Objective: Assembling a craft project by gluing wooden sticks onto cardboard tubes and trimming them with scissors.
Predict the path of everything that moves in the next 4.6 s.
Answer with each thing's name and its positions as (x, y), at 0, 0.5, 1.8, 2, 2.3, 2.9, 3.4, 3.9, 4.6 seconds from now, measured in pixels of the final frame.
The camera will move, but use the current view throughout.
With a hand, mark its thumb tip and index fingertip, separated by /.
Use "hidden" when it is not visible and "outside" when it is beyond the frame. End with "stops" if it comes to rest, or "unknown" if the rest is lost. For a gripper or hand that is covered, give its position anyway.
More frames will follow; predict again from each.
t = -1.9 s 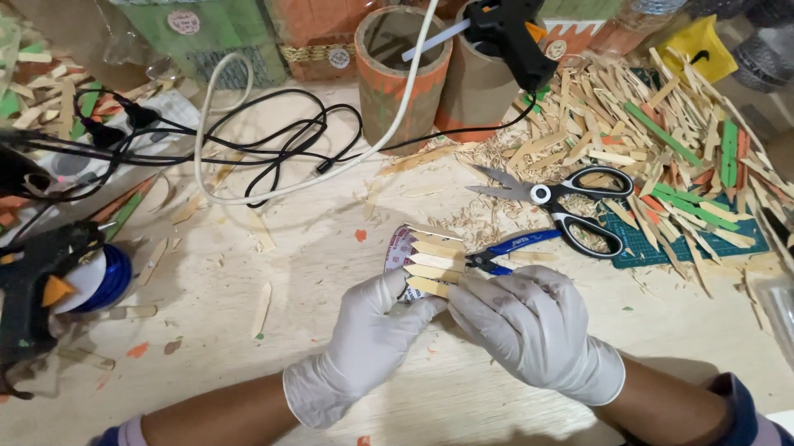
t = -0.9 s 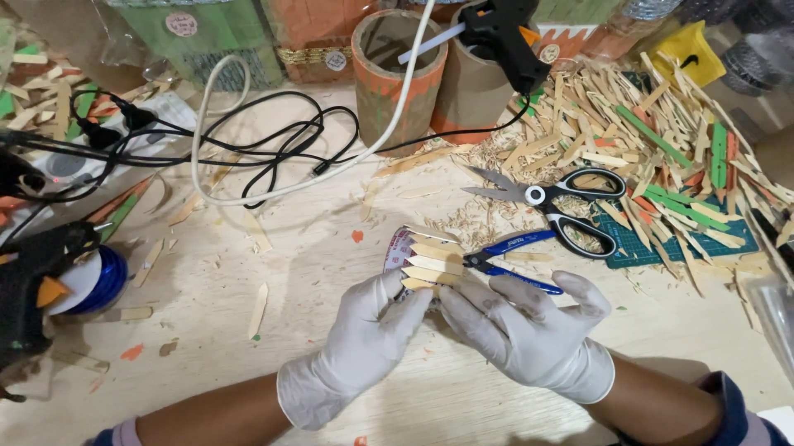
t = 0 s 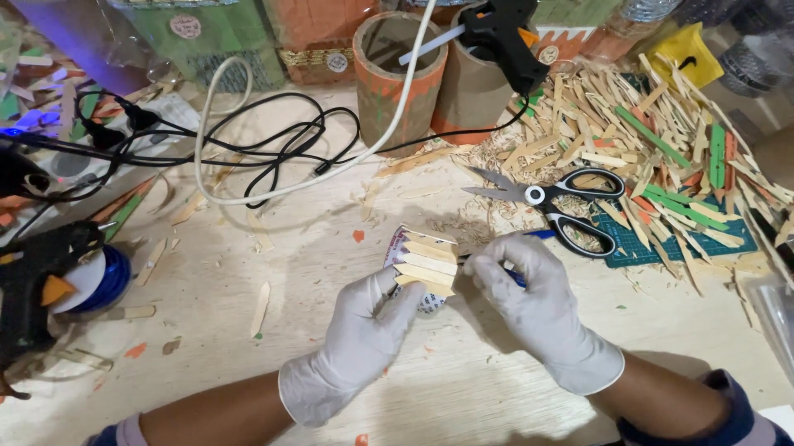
cardboard ring covered with wooden sticks: (422, 265) (424, 265) (424, 260) (424, 258) (424, 259) (420, 251) (407, 260) (439, 314) (449, 339)
left hand: (423, 286)/(435, 259) (425, 286)/(439, 266) (437, 292)/(438, 266) (435, 294)/(435, 268) (437, 294)/(434, 265) (439, 292)/(444, 288) (432, 291)/(424, 280) (458, 367)/(452, 355) (467, 436)/(470, 372)
right hand: (474, 261)/(475, 282) (446, 299)/(458, 293) (454, 292)/(456, 292) (458, 293)/(455, 288) (457, 292)/(454, 287) (449, 290)/(453, 287) (478, 249)/(474, 267) (539, 228)/(502, 236) (521, 217)/(503, 242)

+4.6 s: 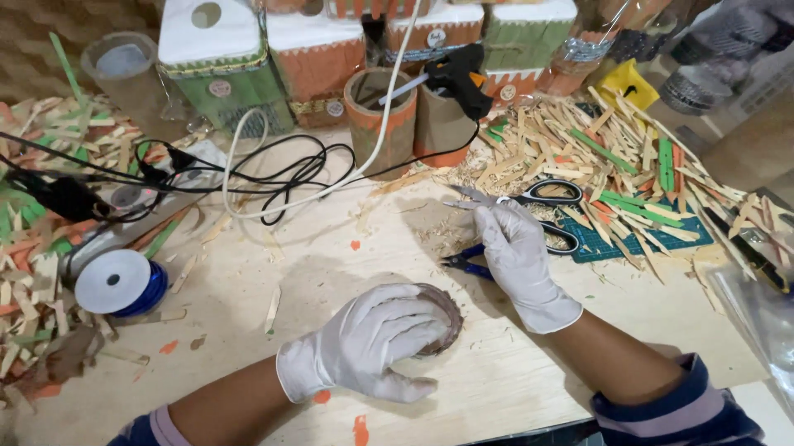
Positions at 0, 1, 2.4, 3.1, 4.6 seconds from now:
cardboard ring covered with wooden sticks: (429, 318) (421, 301) stops
black hot glue gun with orange trigger: (459, 78) (459, 78) (467, 68) (493, 81) (449, 182)
left hand: (439, 385)/(438, 330) (400, 210)/(400, 201) (389, 210)/(391, 215) (397, 207)/(392, 207) (395, 195)/(393, 183)
right hand: (479, 211)/(470, 236) (459, 217)/(466, 228) (467, 88)/(497, 59) (473, 120)/(501, 85) (437, 194)/(442, 188)

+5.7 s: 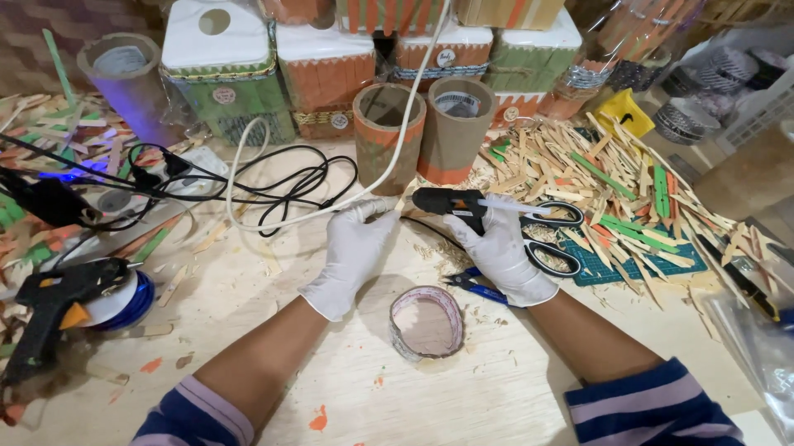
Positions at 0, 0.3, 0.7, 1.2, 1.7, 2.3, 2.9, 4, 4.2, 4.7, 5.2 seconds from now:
cardboard ring covered with wooden sticks: (426, 325) (426, 325) (426, 325) (426, 325) (426, 325) (426, 325) (426, 325) (426, 325) (437, 323) (422, 320) (444, 248)
black hot glue gun with orange trigger: (452, 204) (451, 204) (451, 205) (449, 206) (472, 189) (473, 82) (469, 101) stops
pointed wooden stick: (406, 195) (405, 194) (406, 194) (404, 198) (402, 197) (409, 204) (426, 212) (503, 231) (519, 220) (486, 227) (487, 228)
left hand: (405, 216)/(399, 203) (403, 217)/(398, 203) (403, 216)/(399, 203) (401, 218)/(397, 207) (398, 216)/(396, 206) (399, 220)/(400, 211) (417, 229)/(417, 217) (469, 292)/(459, 282) (490, 382)/(452, 342) (471, 362)/(436, 338) (465, 267)/(466, 246)
right hand: (435, 216)/(442, 200) (437, 217)/(446, 200) (435, 217)/(446, 200) (440, 222)/(456, 210) (464, 208)/(479, 186) (482, 116)/(498, 76) (475, 195)/(466, 178) (491, 240)/(492, 238) (514, 232)/(507, 224) (488, 242)/(487, 228) (491, 244)/(500, 226)

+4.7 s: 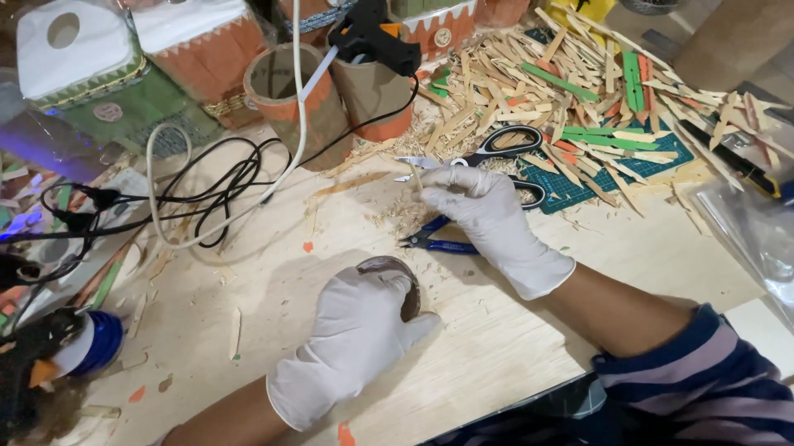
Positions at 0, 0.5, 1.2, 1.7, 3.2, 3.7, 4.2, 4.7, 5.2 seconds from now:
cardboard ring covered with wooden sticks: (390, 287) (390, 211) (402, 214) (400, 213) (396, 214) (399, 216) (400, 215) (405, 213) (407, 213)
pointed wooden stick: (417, 181) (413, 184) (391, 200) (382, 205) (376, 212) (381, 214) (381, 214) (386, 212) (389, 216)
left hand: (436, 322)/(393, 308) (400, 231)/(399, 208) (400, 240)/(399, 213) (400, 240)/(399, 209) (407, 239)/(401, 207) (392, 217)/(401, 224) (390, 215)/(395, 211) (390, 218)/(396, 214) (392, 226)/(398, 219)
right hand: (422, 197)/(420, 182) (420, 201)/(426, 178) (413, 205)/(403, 190) (406, 208)/(392, 194) (397, 213)/(389, 204) (393, 219)/(398, 214) (400, 218)/(405, 210) (414, 206)/(424, 189) (407, 224)/(423, 200)

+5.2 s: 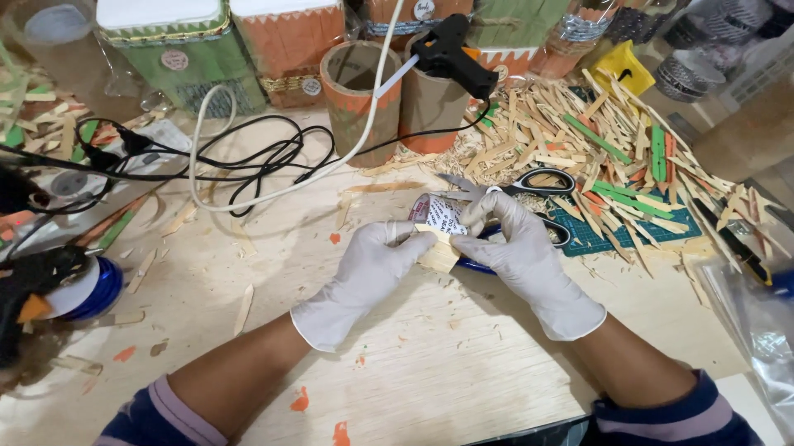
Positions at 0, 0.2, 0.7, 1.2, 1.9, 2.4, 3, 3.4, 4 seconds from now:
cardboard ring covered with wooden sticks: (438, 230) (439, 232) (436, 223) (433, 228) (431, 230) (379, 268) (368, 270) (397, 309) (396, 303)
pointed wooden stick: (431, 229) (431, 231) (438, 215) (432, 208) (435, 215) hidden hidden hidden hidden
left hand: (432, 240)/(437, 235) (436, 235)/(442, 233) (448, 254)/(447, 226) (447, 235)/(444, 222) (434, 250)/(436, 231) (373, 300)/(374, 284) (365, 275)/(376, 252) (418, 302)/(419, 256) (303, 234)/(304, 229)
right hand: (447, 241)/(466, 221) (445, 242)/(465, 224) (466, 213)/(467, 205) (456, 254)/(453, 195) (432, 279)/(447, 191) (474, 222)/(455, 202) (474, 208)/(462, 197) (470, 205)/(466, 197) (472, 208)/(466, 203)

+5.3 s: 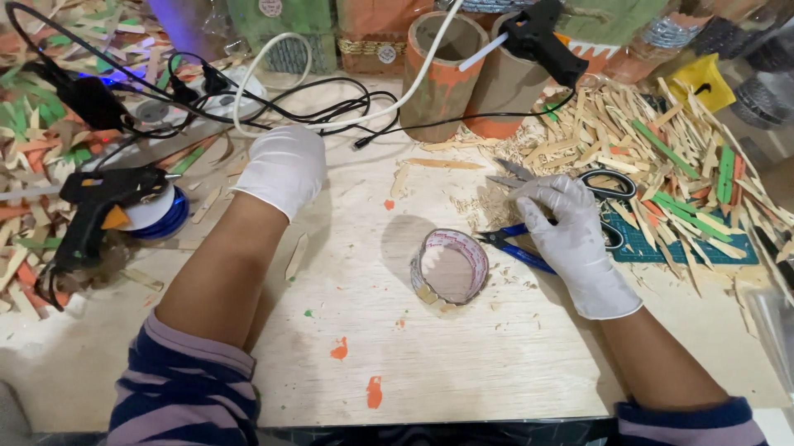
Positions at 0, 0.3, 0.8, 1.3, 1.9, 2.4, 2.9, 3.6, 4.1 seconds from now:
black hot glue gun with orange trigger: (543, 41) (543, 41) (543, 41) (543, 41) (543, 41) (528, 31) outside (666, 3) (597, 28)
pointed wooden stick: (296, 256) (296, 256) hidden hidden (489, 35) (423, 48) (469, 25) (531, 76) outside
left hand: (337, 173)/(329, 166) (341, 202)/(330, 183) (290, 241)/(290, 226) (353, 239)/(331, 223) (492, 27)/outside (417, 31)/(430, 8) outside (526, 52)/(529, 2) outside
right hand: (516, 200)/(513, 196) (520, 201)/(516, 198) (513, 200)/(516, 198) (511, 202)/(514, 202) (540, 121)/(562, 82) (524, 70)/(560, 31) (573, 33)/outside (552, 37)/(582, 32) (564, 52)/(608, 8)

